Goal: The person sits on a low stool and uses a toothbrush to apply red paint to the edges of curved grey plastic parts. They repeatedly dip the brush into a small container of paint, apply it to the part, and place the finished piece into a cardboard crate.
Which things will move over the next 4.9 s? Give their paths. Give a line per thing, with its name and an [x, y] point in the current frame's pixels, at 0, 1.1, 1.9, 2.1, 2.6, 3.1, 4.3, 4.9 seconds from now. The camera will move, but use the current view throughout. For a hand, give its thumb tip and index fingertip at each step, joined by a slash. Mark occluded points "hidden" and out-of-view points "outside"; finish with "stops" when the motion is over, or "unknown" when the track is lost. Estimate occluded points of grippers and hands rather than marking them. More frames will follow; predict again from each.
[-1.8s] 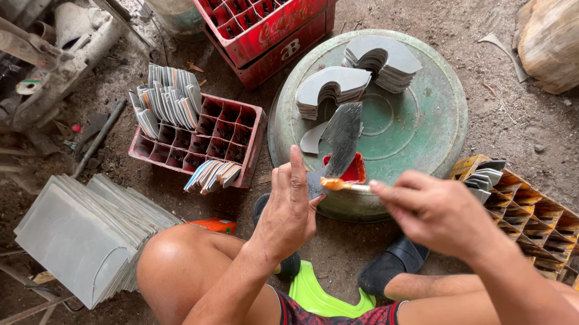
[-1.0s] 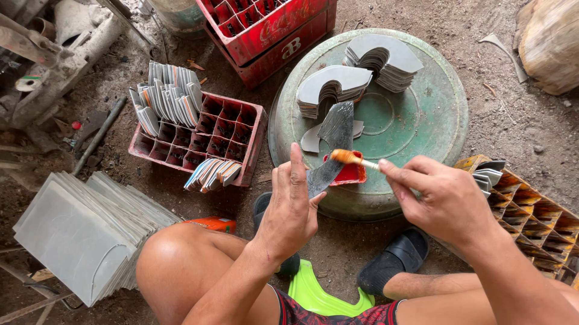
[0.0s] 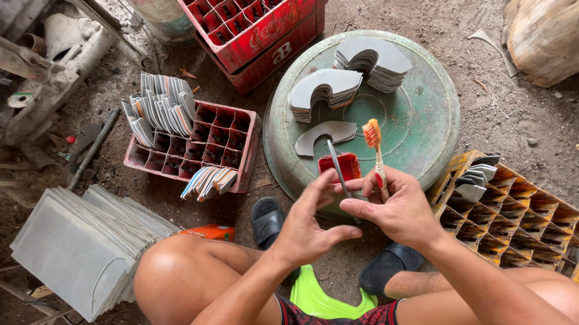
toothbrush with orange-stained bristles: [379, 162] [362, 159] [379, 154] [354, 174] [348, 179] [356, 168] [364, 155] [385, 160]
dark grey curved plastic piece: [339, 173] [294, 160] [303, 183] [316, 194] [315, 199] [317, 202] [308, 196] [326, 184]
left hand: [360, 232]/[334, 165] [309, 198]/[303, 176] [298, 199]/[313, 185] [307, 211]/[328, 192] [303, 220]/[328, 199] [309, 232]/[332, 208] [305, 227]/[324, 202] [307, 213]/[309, 184]
right hand: [348, 203]/[365, 196] [372, 166]/[367, 159] [397, 165]/[382, 165] [374, 190]/[366, 180] [366, 196]/[357, 178] [371, 181]/[364, 168] [375, 178]/[372, 166] [406, 176]/[401, 163]

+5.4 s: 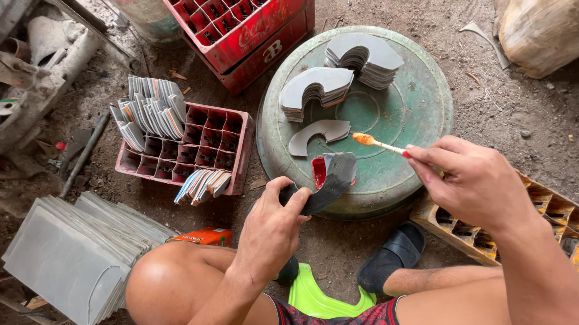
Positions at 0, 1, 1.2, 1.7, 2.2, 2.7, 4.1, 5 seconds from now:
toothbrush with orange-stained bristles: [397, 150] [383, 160] [386, 180] [396, 152] [376, 189] [392, 173] outside outside
dark grey curved plastic piece: [327, 191] [335, 196] [335, 199] [332, 196] [333, 196] [333, 187] outside [453, 202]
left hand: [305, 218]/[307, 190] [302, 219]/[311, 194] [303, 219]/[312, 195] [305, 219]/[309, 192] [302, 220]/[309, 194] [305, 215]/[307, 186] [485, 227]/[480, 194] [437, 213]/[426, 200]
right hand: [413, 167]/[408, 154] [404, 176]/[396, 163] [404, 190]/[391, 177] [410, 169]/[403, 154] [394, 197]/[386, 182] [407, 188]/[401, 174] outside/[576, 214] outside

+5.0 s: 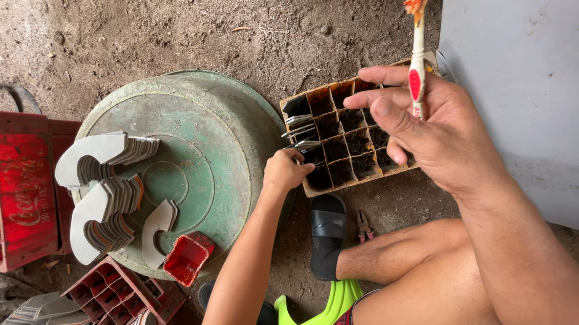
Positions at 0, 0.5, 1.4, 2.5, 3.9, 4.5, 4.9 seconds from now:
toothbrush with orange-stained bristles: [417, 70] [380, 79] [181, 205] [101, 239] [116, 280] [117, 273] [159, 254]
dark grey curved plastic piece: [303, 158] [302, 171] [287, 181] stops
thin bunch of light grey curved plastic pieces: [153, 227] [153, 227] [165, 215] [144, 316] [131, 317] [143, 316] [170, 320]
left hand: [313, 168]/[300, 161] [318, 168]/[283, 162] [168, 234]/[147, 237] outside outside outside outside
right hand: [380, 102]/[367, 79] [345, 117]/[335, 92] [196, 244]/[187, 211] [101, 269]/[104, 241] [126, 324]/[113, 275] [121, 313]/[113, 273] [170, 263]/[162, 248]

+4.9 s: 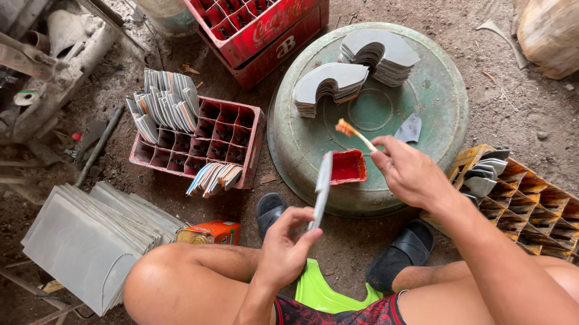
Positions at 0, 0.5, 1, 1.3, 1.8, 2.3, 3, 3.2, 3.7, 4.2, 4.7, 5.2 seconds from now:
toothbrush with orange-stained bristles: [369, 144] [362, 173] [362, 162] [355, 170] [395, 146] [351, 163] [329, 202] [364, 146] [359, 194] [355, 164] [337, 218] [339, 214]
thin bunch of light grey curved plastic pieces: [322, 190] [336, 211] [340, 208] [335, 204] [305, 193] [302, 192] [302, 190] [300, 192] [294, 192] [299, 196] [314, 195] [309, 192]
left hand: [320, 232]/[315, 220] [336, 236]/[332, 228] [339, 231]/[334, 225] [338, 229]/[332, 221] [298, 236]/[300, 205] [291, 237]/[295, 203] [293, 240]/[295, 206] [292, 243]/[294, 210] [281, 243]/[285, 211] [286, 242]/[291, 209] [291, 235]/[307, 201] [284, 233]/[302, 197]
right hand: [373, 158]/[371, 143] [376, 175]/[364, 172] [379, 169]/[371, 165] [369, 174]/[361, 170] [413, 165]/[399, 156] [361, 179]/[355, 162] [347, 213]/[336, 194] [372, 165]/[368, 147] [381, 201]/[366, 184] [372, 187]/[362, 168] [367, 227]/[344, 213] [364, 221]/[347, 207]

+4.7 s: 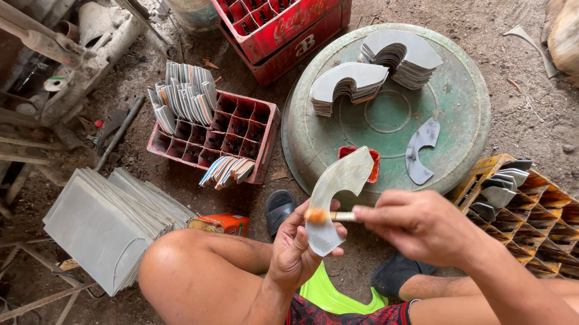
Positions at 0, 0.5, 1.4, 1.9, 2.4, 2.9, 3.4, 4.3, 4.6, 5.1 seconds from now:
toothbrush with orange-stained bristles: [348, 216] [351, 212] [382, 151] [408, 143] [378, 197] [410, 164] [364, 188] [402, 167] [402, 168] [368, 200]
thin bunch of light grey curved plastic pieces: [327, 190] [321, 188] [314, 186] [323, 188] [352, 169] [365, 174] [354, 170] [353, 166] [348, 162] [347, 159]
left hand: [300, 229]/[318, 197] [294, 227]/[314, 193] [299, 236]/[304, 200] [319, 241]/[318, 203] [316, 212]/[319, 201] [322, 219]/[326, 213] [323, 216]/[328, 199] [323, 214]/[318, 197] [323, 213]/[316, 196] [330, 210]/[320, 188]
right hand: [378, 227]/[356, 210] [376, 220]/[360, 205] [391, 176]/[386, 156] [418, 164]/[415, 143] [403, 208]/[386, 192] [429, 183]/[417, 165] [390, 200]/[377, 179] [416, 190]/[406, 172] [415, 195]/[403, 175] [393, 214]/[379, 194]

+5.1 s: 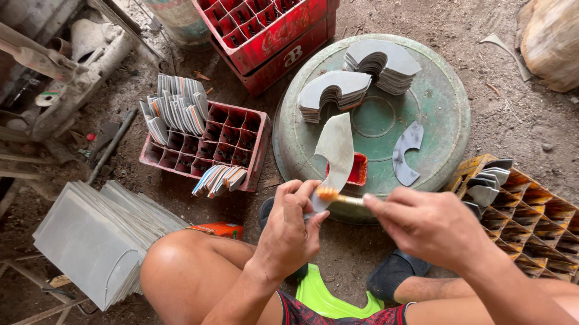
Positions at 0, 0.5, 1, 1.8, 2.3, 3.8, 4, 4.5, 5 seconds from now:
toothbrush with orange-stained bristles: [359, 201] [380, 176] [358, 230] [362, 170] [363, 175] [350, 194] [364, 173] [375, 161] [347, 197]
thin bunch of light grey curved plastic pieces: [337, 162] [338, 162] [353, 224] [297, 182] [298, 177] [316, 215] [315, 215] [308, 214] [304, 212]
left hand: [323, 213]/[312, 191] [325, 215]/[315, 191] [331, 246]/[332, 211] [311, 205]/[306, 181] [313, 202]/[306, 176] [312, 242]/[331, 214] [312, 248]/[331, 218] [310, 252]/[327, 217] [310, 249]/[323, 214]
right hand: [383, 215]/[369, 196] [400, 193]/[390, 177] [367, 243]/[353, 220] [371, 175]/[369, 166] [376, 177]/[370, 172] [367, 210]/[355, 193] [377, 188]/[369, 175] [384, 181]/[379, 164] [361, 209]/[354, 191]

